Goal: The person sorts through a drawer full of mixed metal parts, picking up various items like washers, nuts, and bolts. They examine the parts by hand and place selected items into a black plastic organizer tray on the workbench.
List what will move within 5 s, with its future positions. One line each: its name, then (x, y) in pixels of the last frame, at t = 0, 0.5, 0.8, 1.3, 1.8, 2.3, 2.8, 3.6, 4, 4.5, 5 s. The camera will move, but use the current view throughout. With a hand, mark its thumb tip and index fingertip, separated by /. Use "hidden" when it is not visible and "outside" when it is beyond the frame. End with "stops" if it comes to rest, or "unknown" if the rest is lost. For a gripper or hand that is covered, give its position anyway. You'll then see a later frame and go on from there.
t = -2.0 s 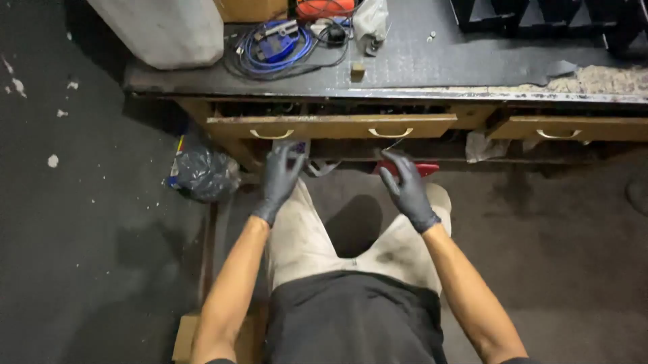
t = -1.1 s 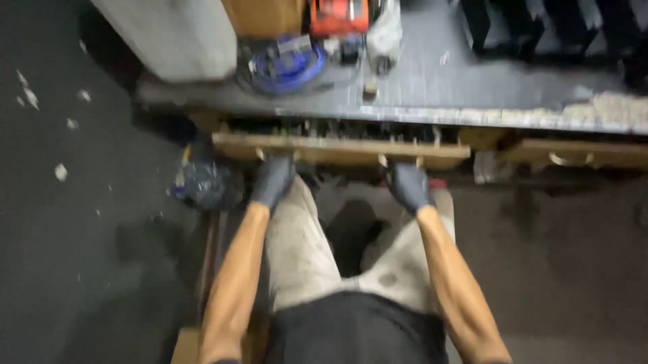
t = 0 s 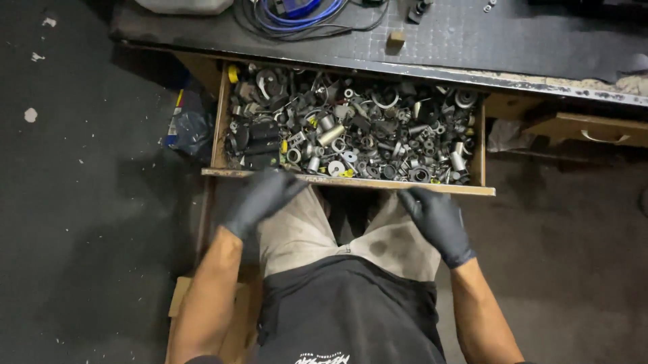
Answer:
metal pulley with shaft: hidden hidden hidden hidden hidden hidden hidden hidden (406, 139) (418, 132) (417, 125)
left hand: (309, 189)/(293, 200) (322, 138)/(320, 130) (316, 146)/(315, 116) (348, 174)/(343, 158) (339, 190)/(333, 178) (349, 184)/(334, 179) (344, 177)/(333, 176) (393, 157)/(400, 143) (399, 155)/(416, 124) (404, 148)/(415, 112) (408, 143)/(412, 120)
right hand: (402, 195)/(406, 197) (422, 135)/(421, 136) (420, 131)/(419, 123) (427, 155)/(431, 150) (414, 189)/(425, 183) (503, 53)/(512, 74) unknown

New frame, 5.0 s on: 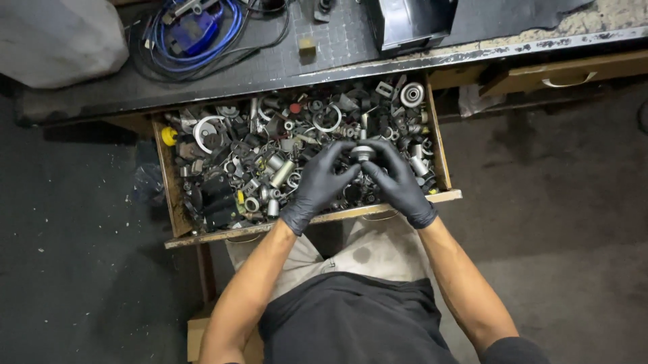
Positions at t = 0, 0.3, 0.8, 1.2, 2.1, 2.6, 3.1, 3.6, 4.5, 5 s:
metal pulley with shaft: (362, 153) (412, 89) (418, 77) hidden hidden hidden hidden hidden hidden hidden
short silver sleeve: (418, 167) (418, 167) (418, 167) (418, 167) (417, 166) (445, 146) (446, 149) hidden hidden hidden
left hand: (360, 170)/(358, 146) (339, 157)/(338, 142) (333, 166)/(333, 152) (357, 167)/(359, 154) (391, 168)/(397, 153) (396, 173)/(403, 164) (386, 179)/(385, 168) (338, 170)/(338, 168) (384, 176)/(393, 155) (310, 148)/(304, 136)
right hand: (367, 160)/(366, 137) (410, 102)/(426, 73) (426, 82)/(433, 58) (461, 63)/(466, 46) (415, 171)/(418, 151) (450, 148)/(452, 131) (453, 150)/(451, 130) (408, 171)/(400, 153) (394, 174)/(392, 154) (440, 21)/(444, 27)

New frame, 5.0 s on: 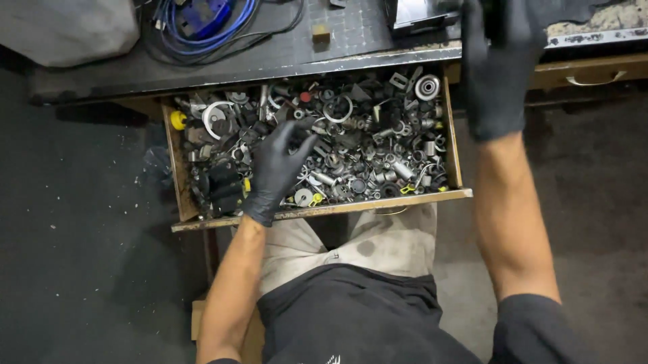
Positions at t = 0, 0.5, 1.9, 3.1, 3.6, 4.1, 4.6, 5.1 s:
round bearing pulley: (427, 87) (427, 87) (452, 90) (454, 54) (443, 84) (453, 107) hidden hidden
left hand: (317, 136)/(312, 123) (410, 112)/(418, 93) (448, 102)/(460, 85) (449, 73)/(451, 60) (445, 101)/(442, 94) (459, 126)/(452, 112) (393, 110)/(396, 105) (406, 126)/(406, 116)
right hand: (461, 5)/(465, 12) (455, 115)/(452, 100) unknown

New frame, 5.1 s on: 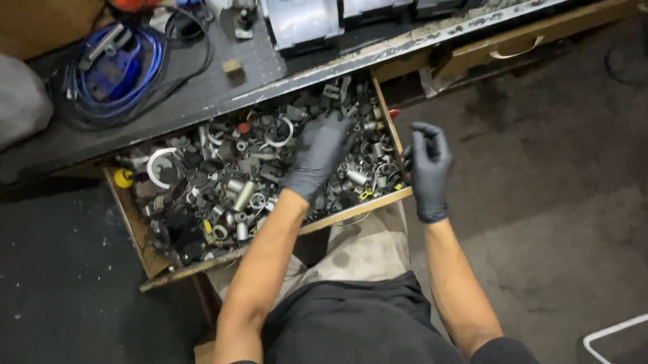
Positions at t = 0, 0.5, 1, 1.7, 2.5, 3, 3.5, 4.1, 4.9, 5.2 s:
flat steel washer: hidden hidden hidden (358, 155) (362, 151) (399, 51) hidden hidden hidden hidden
left hand: (352, 139)/(350, 129) (365, 118)/(364, 119) (376, 133)/(370, 130) (354, 159)/(349, 140) (354, 159)/(347, 135) (326, 157)/(324, 141) (376, 161)/(373, 148) (377, 148)/(370, 140) (375, 162)/(371, 142) (376, 171)/(372, 151)
right hand: (418, 134)/(414, 127) (417, 137)/(415, 128) (410, 141)/(409, 130) (365, 159)/(360, 155) (370, 152)/(371, 146) (405, 39)/(409, 14) (428, 142)/(426, 131) (419, 145)/(417, 131) (371, 183)/(386, 140) (368, 179)/(380, 152)

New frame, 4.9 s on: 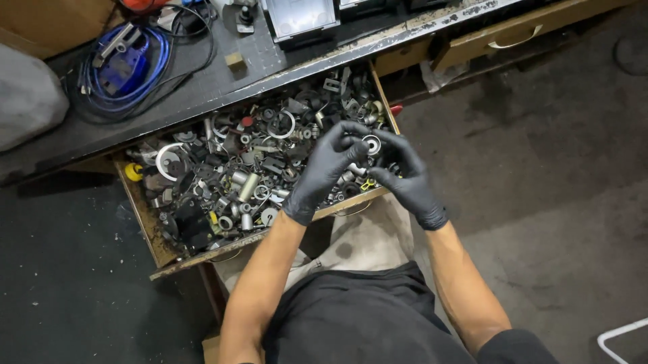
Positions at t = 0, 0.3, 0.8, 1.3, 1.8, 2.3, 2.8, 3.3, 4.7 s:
thick steel bushing: (372, 145) (372, 153) (341, 149) (278, 89) (270, 61) (293, 89) (321, 157) hidden hidden
left hand: (371, 146)/(368, 128) (372, 155)/(369, 136) (359, 152)/(351, 128) (286, 94)/(274, 81) (267, 72)/(257, 49) (294, 101)/(285, 87) (330, 172)/(322, 145) (299, 168)/(297, 152) (313, 194)/(317, 182)
right hand: (369, 168)/(383, 126) (365, 163)/(376, 136) (353, 163)/(346, 142) (354, 155)/(363, 124) (360, 148)/(366, 121) (367, 148)/(377, 121) (358, 150)/(355, 125) (350, 174)/(352, 158) (365, 173)/(361, 163)

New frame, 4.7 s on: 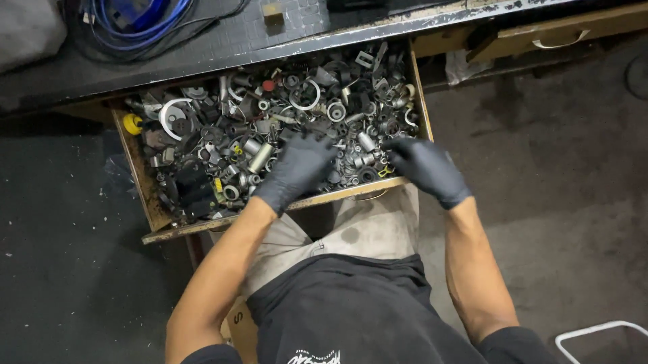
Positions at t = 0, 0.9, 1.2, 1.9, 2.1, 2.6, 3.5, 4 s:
small metal nut: hidden hidden hidden hidden (365, 137) (411, 118) (417, 121) (418, 116)
left hand: (327, 173)/(334, 162) (309, 167)/(314, 148) (309, 159)/(316, 147) (310, 154)/(306, 138) (335, 159)/(328, 146) (339, 168)/(344, 145) (367, 151)/(372, 127) (356, 143)/(361, 119)
right hand: (389, 158)/(386, 148) (358, 161)/(373, 154) (352, 151)/(353, 139) (341, 150)/(342, 135) (357, 148)/(363, 132) (406, 125)/(410, 102) (415, 124)/(419, 110) (420, 121)/(426, 115)

